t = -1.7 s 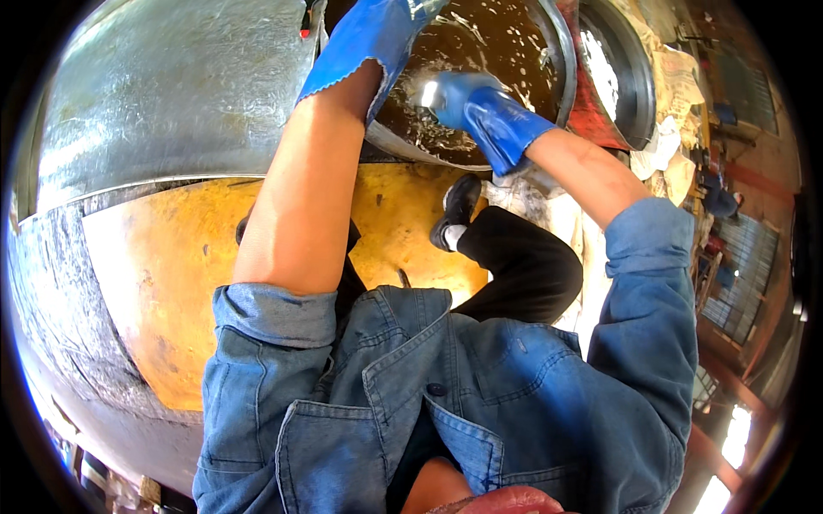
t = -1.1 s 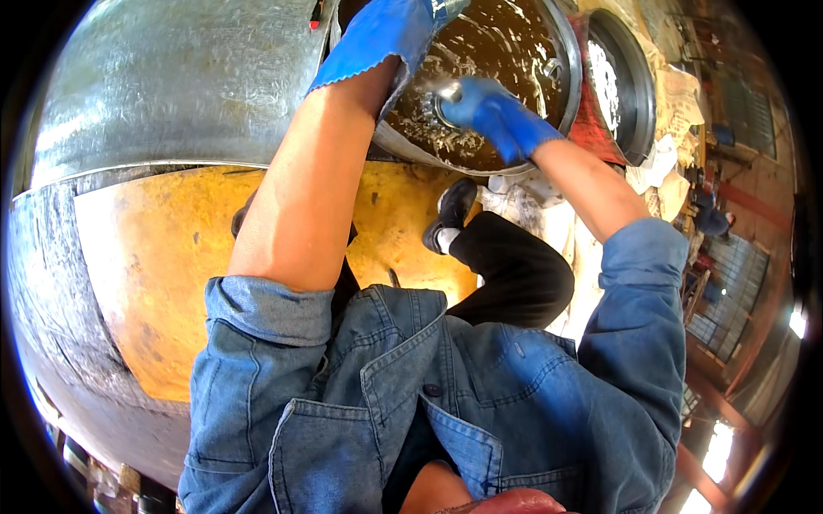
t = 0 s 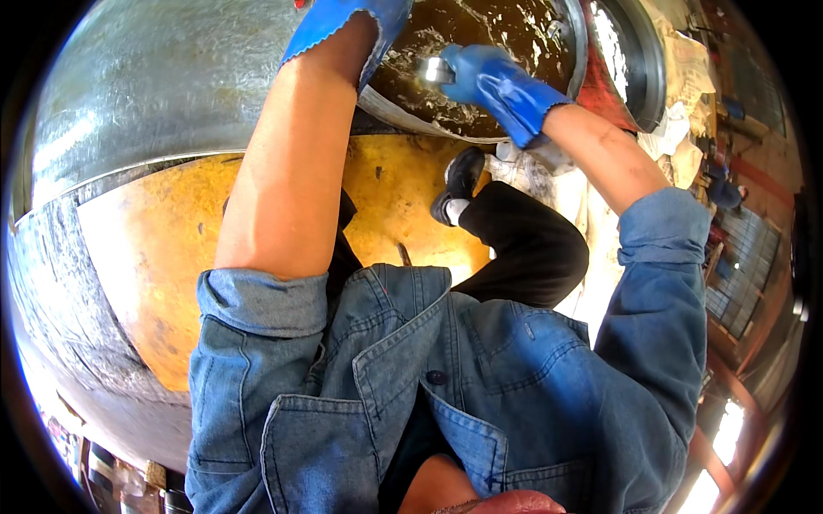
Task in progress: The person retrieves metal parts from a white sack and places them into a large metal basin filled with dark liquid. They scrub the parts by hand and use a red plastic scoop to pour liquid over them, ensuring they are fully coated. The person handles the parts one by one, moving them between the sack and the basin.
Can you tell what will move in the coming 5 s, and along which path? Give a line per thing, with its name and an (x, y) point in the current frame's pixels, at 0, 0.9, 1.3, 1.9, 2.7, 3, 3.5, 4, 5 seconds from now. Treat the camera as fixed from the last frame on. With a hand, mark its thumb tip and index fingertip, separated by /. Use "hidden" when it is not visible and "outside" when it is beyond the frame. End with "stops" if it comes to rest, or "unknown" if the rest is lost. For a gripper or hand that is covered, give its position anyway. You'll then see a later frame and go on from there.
steel roller bearing: (437, 71) (434, 76) (433, 79) (447, 79) (431, 70) (427, 66) (432, 67) (427, 53) (426, 59)
left hand: outside outside outside (365, 28)/(378, 17) (398, 33)/(399, 35) (394, 45)/(400, 41) (389, 45)/(397, 42) (368, 38)/(390, 31) (365, 32)/(391, 36)
right hand: (443, 81)/(455, 73) (447, 76)/(445, 77) (442, 89)/(440, 88) (450, 98)/(459, 88) (452, 81)/(450, 66) (442, 81)/(449, 67) (439, 79)/(439, 70) (442, 71)/(441, 59) (435, 67)/(440, 61)

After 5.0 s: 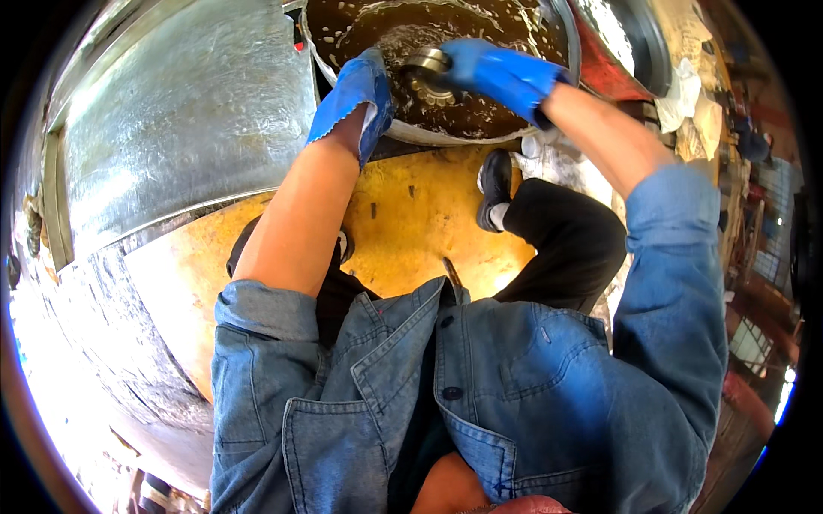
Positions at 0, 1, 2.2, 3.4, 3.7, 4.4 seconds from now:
steel roller bearing: (430, 75) (473, 29) (422, 63) (410, 59) (378, 24) (342, 31)
left hand: (366, 62)/(391, 61) (429, 22)/(443, 15) (418, 95)/(426, 92) (396, 70)/(412, 69) (390, 54)/(371, 52) (377, 55)/(347, 45)
right hand: (439, 81)/(443, 74) (491, 44)/(485, 26) outside (572, 50)/(582, 29) (578, 58)/(588, 32) (544, 62)/(544, 34)

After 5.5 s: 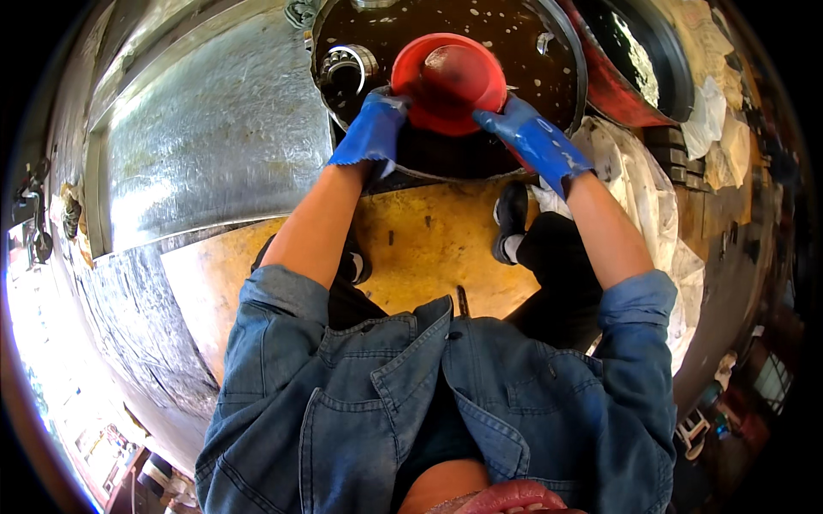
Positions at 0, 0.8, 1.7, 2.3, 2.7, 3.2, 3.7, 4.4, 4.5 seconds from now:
red plastic scoop: (449, 85) (436, 107) (442, 113) (451, 84) (449, 71) (521, 16) (651, 24) (652, 48) (665, 46)
left hand: (409, 102)/(410, 100) (396, 106)/(398, 103) (383, 94)/(396, 95) (398, 87)/(395, 71) (382, 87)/(382, 72) (388, 83)/(410, 80) (402, 95)/(420, 89) (404, 101)/(419, 94) (407, 102)/(421, 95)
right hand: (474, 114)/(478, 97) (476, 133)/(492, 107) (493, 135)/(488, 142) (495, 115)/(500, 128) (491, 96)/(495, 114) (556, 49)/(549, 66) (659, 51)/(650, 54) (659, 75)/(662, 77) (669, 74)/(679, 75)

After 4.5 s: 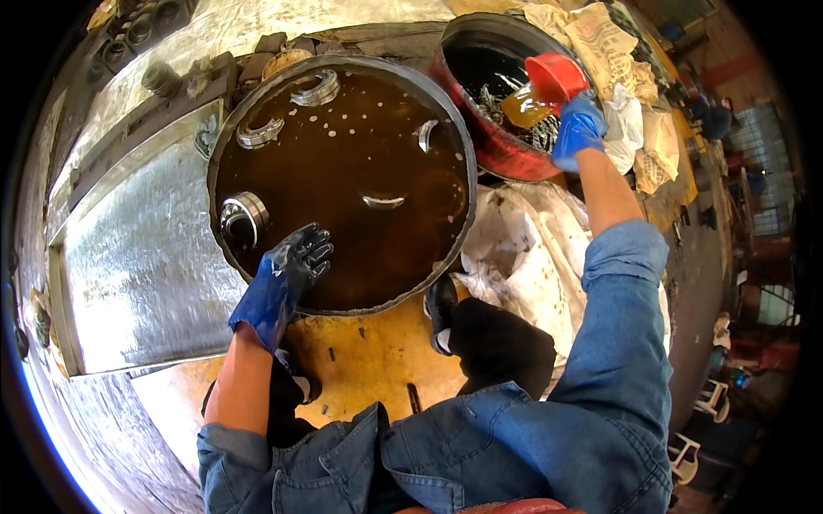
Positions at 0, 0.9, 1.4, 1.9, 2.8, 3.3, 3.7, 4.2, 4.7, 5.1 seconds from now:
red plastic scoop: (556, 81) (366, 185) (336, 240) (336, 247) (338, 258) (337, 229) (335, 220) (399, 127) (534, 83) (537, 113)
left hand: (298, 243)/(312, 228) (270, 224)/(288, 224) (256, 238)/(267, 236) (272, 245)/(293, 252) (262, 267)/(272, 251) (274, 256)/(278, 239) (281, 246)/(287, 237) (283, 238)/(306, 230) (296, 242)/(317, 236) (304, 256)/(316, 241)
right hand: (568, 107)/(579, 103) (404, 202)/(418, 193) (376, 255)/(385, 214) (376, 260)/(386, 228) (380, 256)/(394, 257) (386, 237)/(418, 250) (380, 223)/(391, 244) (441, 151)/(441, 172) (552, 115)/(553, 118) (552, 125)/(549, 127)

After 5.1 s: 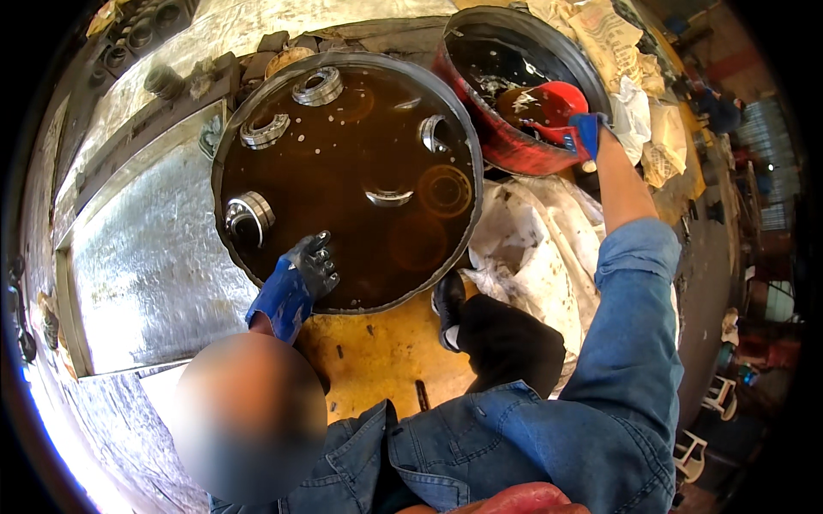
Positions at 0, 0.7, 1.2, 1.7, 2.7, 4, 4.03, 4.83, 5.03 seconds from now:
red plastic scoop: (554, 112) (597, 80) (389, 165) (365, 231) (359, 250) (414, 151) (425, 140) (561, 114) (567, 117)
left hand: (320, 251)/(333, 237) (315, 234)/(330, 228) (299, 231)/(305, 243) (279, 240)/(278, 233) (286, 239)/(296, 240) (292, 225)/(292, 242) (293, 225)/(293, 241) (302, 237)/(317, 239) (299, 237)/(314, 241)
right hand: (569, 124)/(566, 127) (596, 112)/(594, 111) (422, 184)/(432, 182) (401, 243)/(408, 210) (397, 253)/(404, 241) (462, 169)/(472, 191) (471, 162)/(477, 183) (576, 122)/(571, 127) (573, 128)/(569, 133)

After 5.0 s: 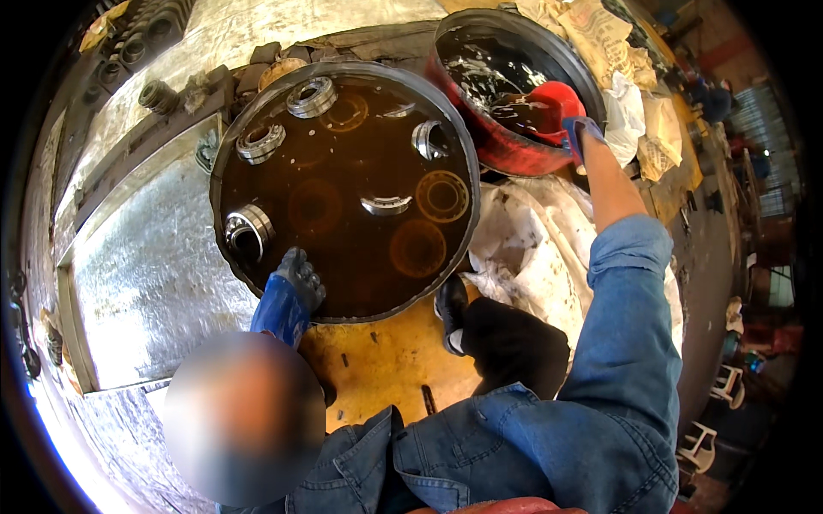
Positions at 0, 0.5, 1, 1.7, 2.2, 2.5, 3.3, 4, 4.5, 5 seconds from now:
red plastic scoop: (552, 112) (583, 85) (413, 144) (343, 251) (345, 267) (350, 260) (418, 157) (546, 93) (575, 72) (562, 63)
left hand: (291, 252)/(306, 253) (283, 252)/(298, 250) (284, 246)/(295, 254) (272, 264)/(286, 261) (277, 256)/(291, 261) (278, 251)/(290, 257) (285, 242)/(290, 254) (288, 245)/(301, 246) stops
right hand: (558, 122)/(555, 127) (592, 108)/(601, 109) (450, 171)/(456, 183) (385, 259)/(388, 223) (382, 270)/(391, 240) (387, 254)/(400, 254) (461, 172)/(466, 194) (558, 105)/(556, 112) (572, 100)/(582, 99) (570, 78)/(569, 92)

